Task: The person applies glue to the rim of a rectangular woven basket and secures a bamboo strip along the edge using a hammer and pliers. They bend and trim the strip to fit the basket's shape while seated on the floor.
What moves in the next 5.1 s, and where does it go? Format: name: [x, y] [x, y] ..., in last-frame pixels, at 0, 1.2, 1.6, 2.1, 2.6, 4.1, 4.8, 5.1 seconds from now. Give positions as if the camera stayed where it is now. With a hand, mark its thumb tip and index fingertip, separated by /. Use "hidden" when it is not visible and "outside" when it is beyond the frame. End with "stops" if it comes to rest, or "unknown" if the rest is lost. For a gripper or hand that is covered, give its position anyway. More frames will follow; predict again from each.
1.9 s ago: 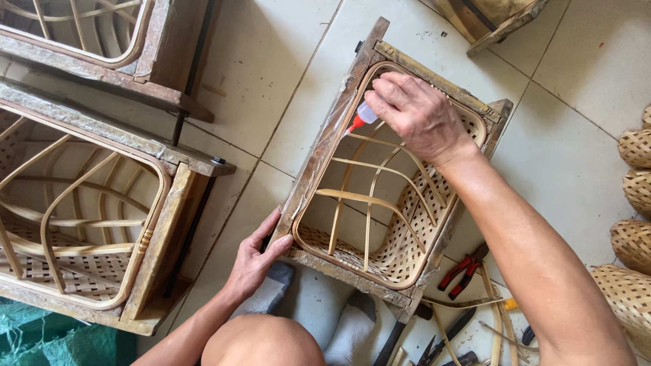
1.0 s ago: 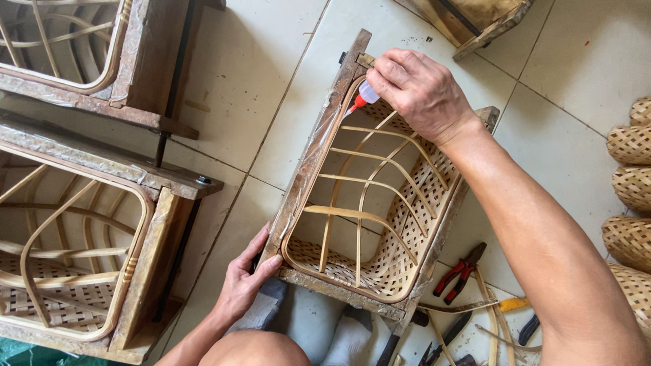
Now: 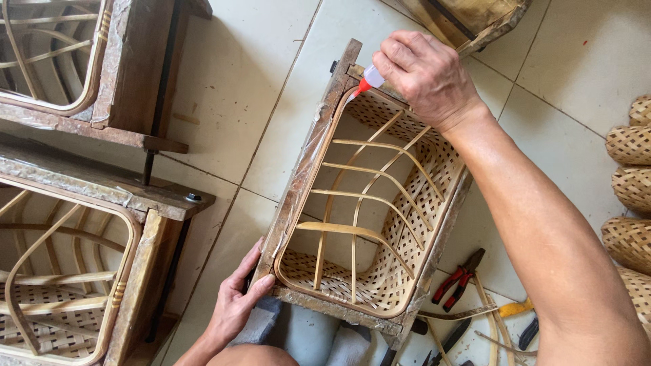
woven basket in wooden mold frame: [364, 201] [362, 203] [363, 201] [361, 200] [358, 196] [355, 187] [363, 184] [367, 186]
small glue bottle with red nozzle: [372, 77] [423, 122] [437, 123] [466, 140] [486, 151] [463, 262] [394, 335] [400, 334]
left hand: [271, 279]/[262, 243] [269, 281]/[261, 246] [268, 280]/[262, 245] [266, 278]/[257, 247] [257, 276]/[248, 247] [251, 269]/[245, 238] [266, 271]/[253, 230] [272, 270]/[257, 229]
right hand: [387, 62]/[383, 58] [428, 136]/[435, 116] [445, 138]/[452, 119] [474, 153]/[481, 134] [491, 166]/[502, 146] [460, 274]/[453, 261] [397, 349]/[407, 327] [403, 353]/[412, 329]

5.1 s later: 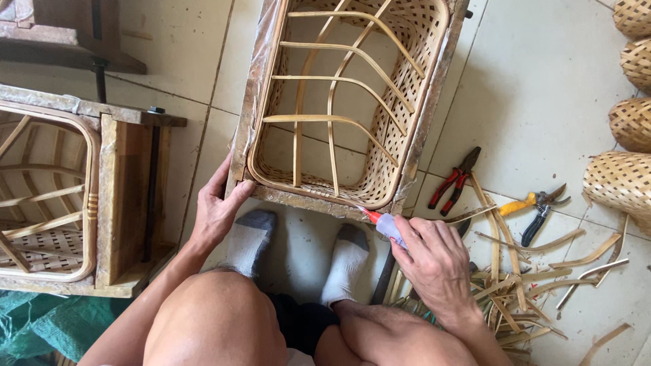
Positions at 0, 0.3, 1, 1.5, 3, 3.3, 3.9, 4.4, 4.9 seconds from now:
woven basket in wooden mold frame: [344, 89] [340, 91] [348, 94] [349, 94] [337, 79] [334, 77] [335, 73] [331, 91] [335, 97]
small glue bottle with red nozzle: [390, 227] [406, 232] [365, 231] [343, 222] [402, 199] [394, 212] [455, 114] [466, 101] [466, 101]
left hand: [252, 185]/[235, 151] [247, 188]/[231, 153] [259, 200]/[237, 158] [259, 204]/[238, 161] [252, 187]/[229, 145] [250, 185]/[228, 143] [189, 23]/[220, 36] outside outside
right hand: [396, 245]/[400, 218] [411, 246]/[418, 221] [372, 244]/[376, 219] [355, 236]/[353, 209] [406, 203]/[399, 205] [397, 216]/[390, 220] [441, 114]/[452, 110] [426, 118]/[431, 116] outside

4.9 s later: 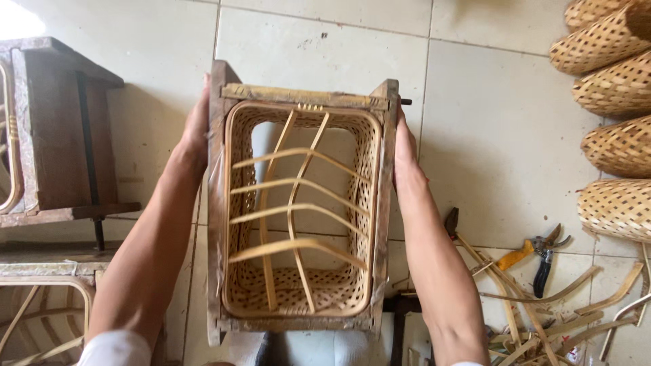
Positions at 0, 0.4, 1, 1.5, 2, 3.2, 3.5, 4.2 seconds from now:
woven basket in wooden mold frame: [301, 208] [327, 110] [303, 167] [292, 194] [292, 180] [300, 175] [308, 175] [309, 176]
small glue bottle with red nozzle: [419, 185] [419, 185] [419, 185] [419, 185] [410, 232] [294, 207] [313, 199] [332, 188]
left hand: [205, 72]/[244, 85] outside [241, 290]/[232, 269] [237, 256]/[189, 218] [208, 192]/[211, 158] [247, 167]/[255, 129] [245, 170]/[258, 130] [247, 166]/[266, 127]
right hand: [398, 101]/[371, 105] [621, 137]/[555, 70] [348, 304]/[352, 310] [394, 199]/[425, 183] [408, 245]/[415, 223] [309, 205]/[301, 198] [330, 204]/[321, 193] [349, 187]/[339, 178]

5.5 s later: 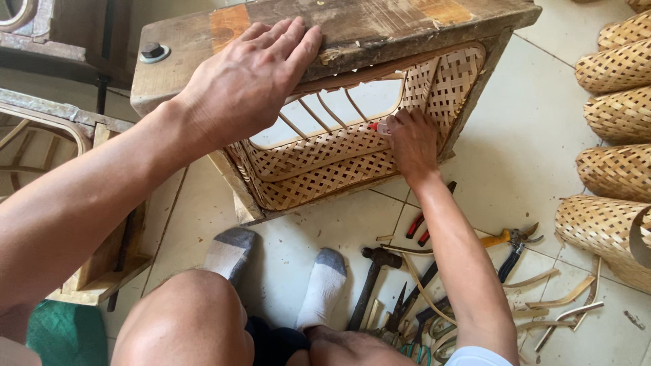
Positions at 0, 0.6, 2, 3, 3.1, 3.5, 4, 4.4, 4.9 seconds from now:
woven basket in wooden mold frame: [341, 105] [340, 111] [305, 143] [322, 160] [325, 163] [328, 161] [332, 160] [338, 167] [344, 164]
small glue bottle with red nozzle: [382, 127] [394, 129] [439, 180] stops
knife with long wooden handle: [416, 291] [416, 291] [416, 291] [456, 356] [424, 341] [445, 334] [418, 327] [391, 322] [345, 330]
left hand: [272, 65]/[314, 25] [273, 70]/[317, 25] [284, 269]/[300, 231] [329, 282]/[346, 246] [326, 276]/[348, 249] [323, 272]/[353, 252] [325, 274]/[355, 254] [229, 199]/[235, 170] [258, 237]/[248, 198]
right hand: [396, 133]/[393, 124] [406, 130]/[401, 125] [469, 305]/[467, 301] [447, 336]/[445, 325] [413, 341]/[405, 307] [406, 318]/[393, 288] [400, 324]/[390, 292] [350, 339]/[344, 291] [281, 305]/[284, 276]

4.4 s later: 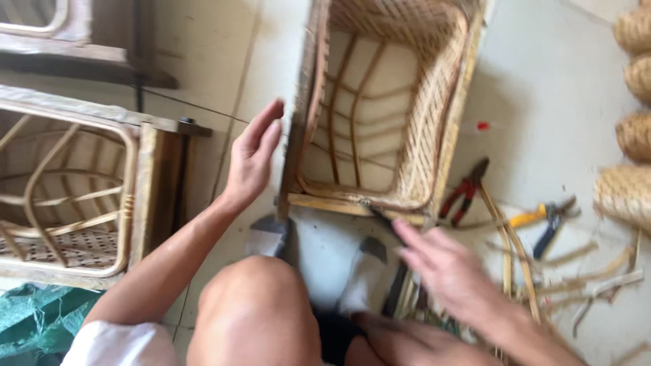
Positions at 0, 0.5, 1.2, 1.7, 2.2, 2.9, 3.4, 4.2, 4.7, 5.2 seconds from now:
woven basket in wooden mold frame: [384, 107] [385, 109] [383, 103] [378, 111] [378, 104] [364, 119] [367, 105] [369, 101] [360, 110] [364, 111]
knife with long wooden handle: [432, 254] [387, 263] [399, 251] [389, 110] [279, 51] outside outside [562, 16] [569, 3] outside
left hand: [282, 136]/[283, 114] [304, 178]/[290, 147] [315, 185]/[289, 144] [317, 178]/[283, 138] [314, 177]/[286, 137] [320, 110]/[286, 72] [324, 110]/[282, 59] [337, 95]/[290, 33] [430, 23]/outside [431, 20]/outside
right hand: [401, 261]/[392, 220] [335, 232]/[331, 213] [355, 257]/[350, 225] [341, 138]/[337, 126] [283, 88]/[293, 90] outside outside [494, 3]/[504, 7] [511, 2]/[520, 11] outside

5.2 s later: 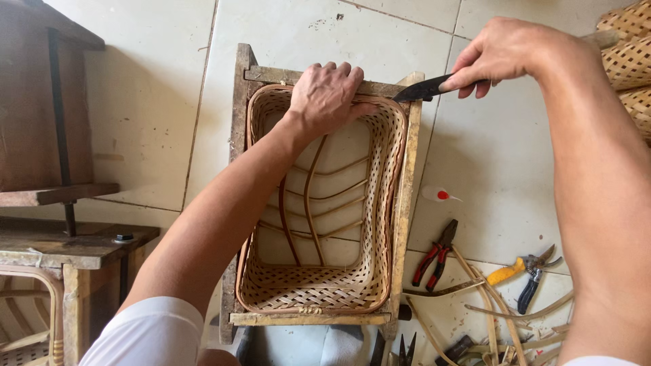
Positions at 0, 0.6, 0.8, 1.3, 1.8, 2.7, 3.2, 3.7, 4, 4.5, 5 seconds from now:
woven basket in wooden mold frame: [321, 199] [321, 193] [318, 195] [319, 191] [317, 186] [326, 198] [334, 199] [328, 212] [334, 188] [340, 208] [327, 199]
knife with long wooden handle: [509, 66] [452, 260] [450, 255] [439, 256] [454, 324] outside outside outside outside [459, 235] [299, 88]
left hand: [374, 110]/[350, 76] [402, 229]/[369, 180] [416, 245]/[372, 190] [410, 243]/[369, 188] [391, 242]/[360, 185] [330, 318]/[349, 295] [336, 313]/[356, 290] [308, 233]/[243, 192] [266, 188]/[247, 164] [291, 230]/[274, 193] [293, 227]/[275, 188]
right hand: [447, 86]/[459, 83] [427, 217]/[423, 214] [419, 214]/[420, 224] [412, 220]/[405, 212] [450, 297]/[446, 281] [417, 342]/[417, 351] [427, 335]/[421, 322] [458, 347]/[455, 337] [465, 335]/[462, 324] [409, 231]/[383, 215] [288, 143]/[290, 129]

